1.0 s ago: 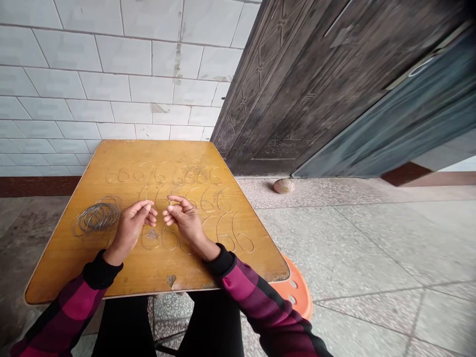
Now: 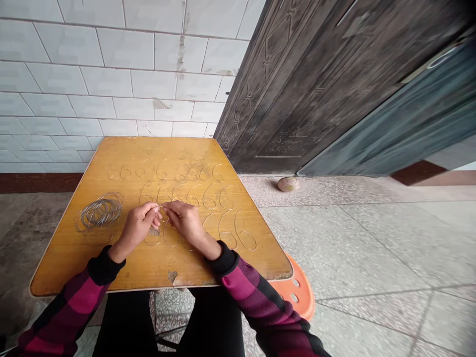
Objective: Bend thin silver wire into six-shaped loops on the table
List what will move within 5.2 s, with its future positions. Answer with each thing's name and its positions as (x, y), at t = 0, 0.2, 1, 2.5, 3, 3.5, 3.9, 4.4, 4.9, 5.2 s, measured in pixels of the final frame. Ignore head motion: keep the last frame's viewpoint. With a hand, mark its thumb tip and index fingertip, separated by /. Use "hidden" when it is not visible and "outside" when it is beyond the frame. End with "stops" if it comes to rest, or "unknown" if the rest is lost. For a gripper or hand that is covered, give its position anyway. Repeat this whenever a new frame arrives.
thin silver wire piece: (161, 208) (161, 208) (160, 207) (161, 203) (158, 202) (170, 200) (180, 197) (178, 199) (177, 202) (176, 202)
left hand: (159, 208)/(161, 215) (161, 209)/(161, 217) (155, 206)/(156, 213) (154, 204)/(155, 204) (149, 201)/(150, 201) (137, 200)/(136, 201) (143, 195)/(140, 196) (136, 191)/(134, 188) (88, 221)/(93, 215) (96, 223)/(99, 221)
right hand: (165, 208)/(157, 208) (165, 208)/(158, 210) (162, 212)/(160, 211) (169, 204)/(167, 205) (168, 205)/(166, 205) (187, 194)/(186, 193) (187, 195)/(186, 193) (186, 196)/(185, 195) (182, 199)/(181, 197) (182, 199)/(181, 198)

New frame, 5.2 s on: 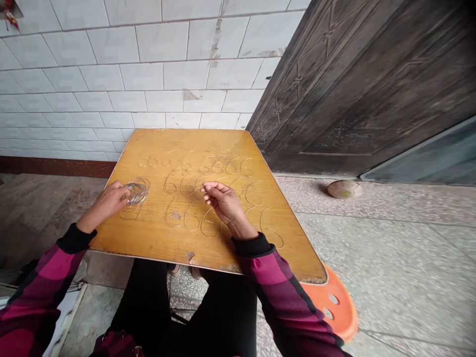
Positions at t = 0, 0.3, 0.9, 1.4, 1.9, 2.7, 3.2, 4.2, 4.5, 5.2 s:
thin silver wire piece: (199, 189) (198, 190) (197, 190) (181, 184) (194, 192) (197, 189) (194, 181) (200, 187) (198, 189) (186, 197)
left hand: (128, 201)/(130, 200) (135, 217)/(136, 223) (121, 195)/(120, 195) (160, 183)/(158, 181) (191, 193)/(190, 194) (186, 196)/(192, 197) (164, 175)/(166, 179) (187, 195)/(187, 184) (181, 189)/(185, 189) (167, 175)/(167, 177)
right hand: (206, 187)/(205, 186) (205, 187)/(204, 187) (205, 187)/(204, 187) (191, 196)/(190, 185) (199, 191)/(194, 189) (206, 184)/(206, 183) (221, 178)/(222, 175) (212, 181)/(213, 179) (205, 185)/(205, 184) (218, 179)/(219, 177)

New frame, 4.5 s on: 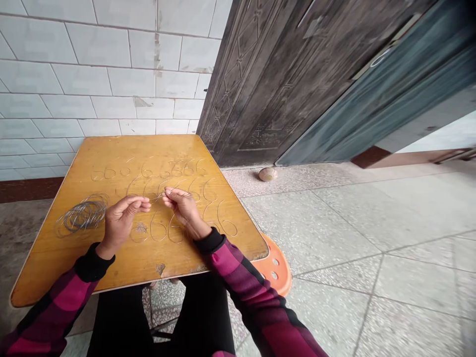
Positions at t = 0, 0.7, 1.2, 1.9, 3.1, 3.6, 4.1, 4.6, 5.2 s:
thin silver wire piece: (158, 198) (147, 208) (163, 219) (163, 227) (137, 199) (149, 202) stops
left hand: (139, 202)/(144, 201) (122, 189)/(124, 191) (156, 212)/(158, 215) (158, 218)/(155, 222) (136, 197)/(137, 200) (143, 202)/(146, 201) (147, 209)/(153, 203) (147, 209)/(148, 217) (144, 205)/(144, 212)
right hand: (165, 192)/(165, 190) (176, 184)/(177, 182) (161, 197)/(159, 197) (194, 174)/(192, 174) (162, 202)/(158, 207) (155, 205)/(150, 206) (152, 209)/(144, 209) (153, 208)/(152, 214) (153, 205)/(154, 208)

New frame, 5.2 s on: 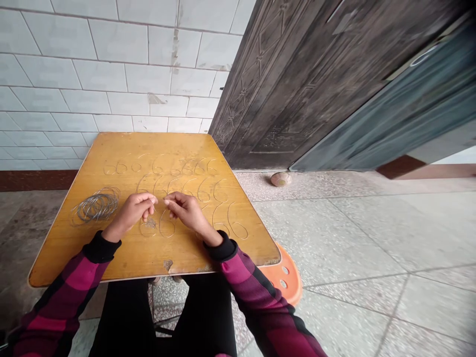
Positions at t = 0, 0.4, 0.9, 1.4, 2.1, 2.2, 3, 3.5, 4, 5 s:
thin silver wire piece: (160, 201) (160, 204) (161, 198) (163, 199) (162, 197) (161, 200) (166, 213) (166, 213) (159, 203) (162, 197)
left hand: (155, 200)/(155, 207) (154, 198)/(155, 202) (155, 198)/(158, 196) (159, 200)/(162, 199) (159, 199)/(159, 205) (158, 199)/(158, 204) (162, 208)/(159, 216) (162, 208)/(161, 216) (155, 198)/(155, 204) (160, 202)/(158, 207)

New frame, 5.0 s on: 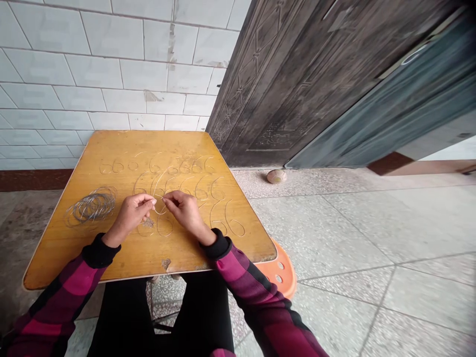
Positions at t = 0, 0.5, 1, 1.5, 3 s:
thin silver wire piece: (159, 196) (159, 203) (158, 203) (155, 203) (183, 205)
left hand: (157, 201)/(155, 207) (155, 201)/(158, 198) (155, 200)/(156, 203) (152, 197)/(151, 201) (148, 192)/(147, 189)
right hand: (164, 200)/(162, 204) (165, 202)/(155, 202) (161, 201)/(164, 202) (160, 204)/(160, 202) (188, 209)/(190, 207)

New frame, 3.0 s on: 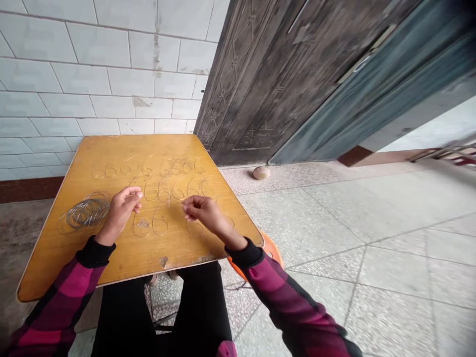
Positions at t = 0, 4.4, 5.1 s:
coil of silver wire: (87, 211) hidden (74, 240)
right hand: (181, 207)/(184, 205) (137, 321)/(129, 310) (106, 230)/(107, 230)

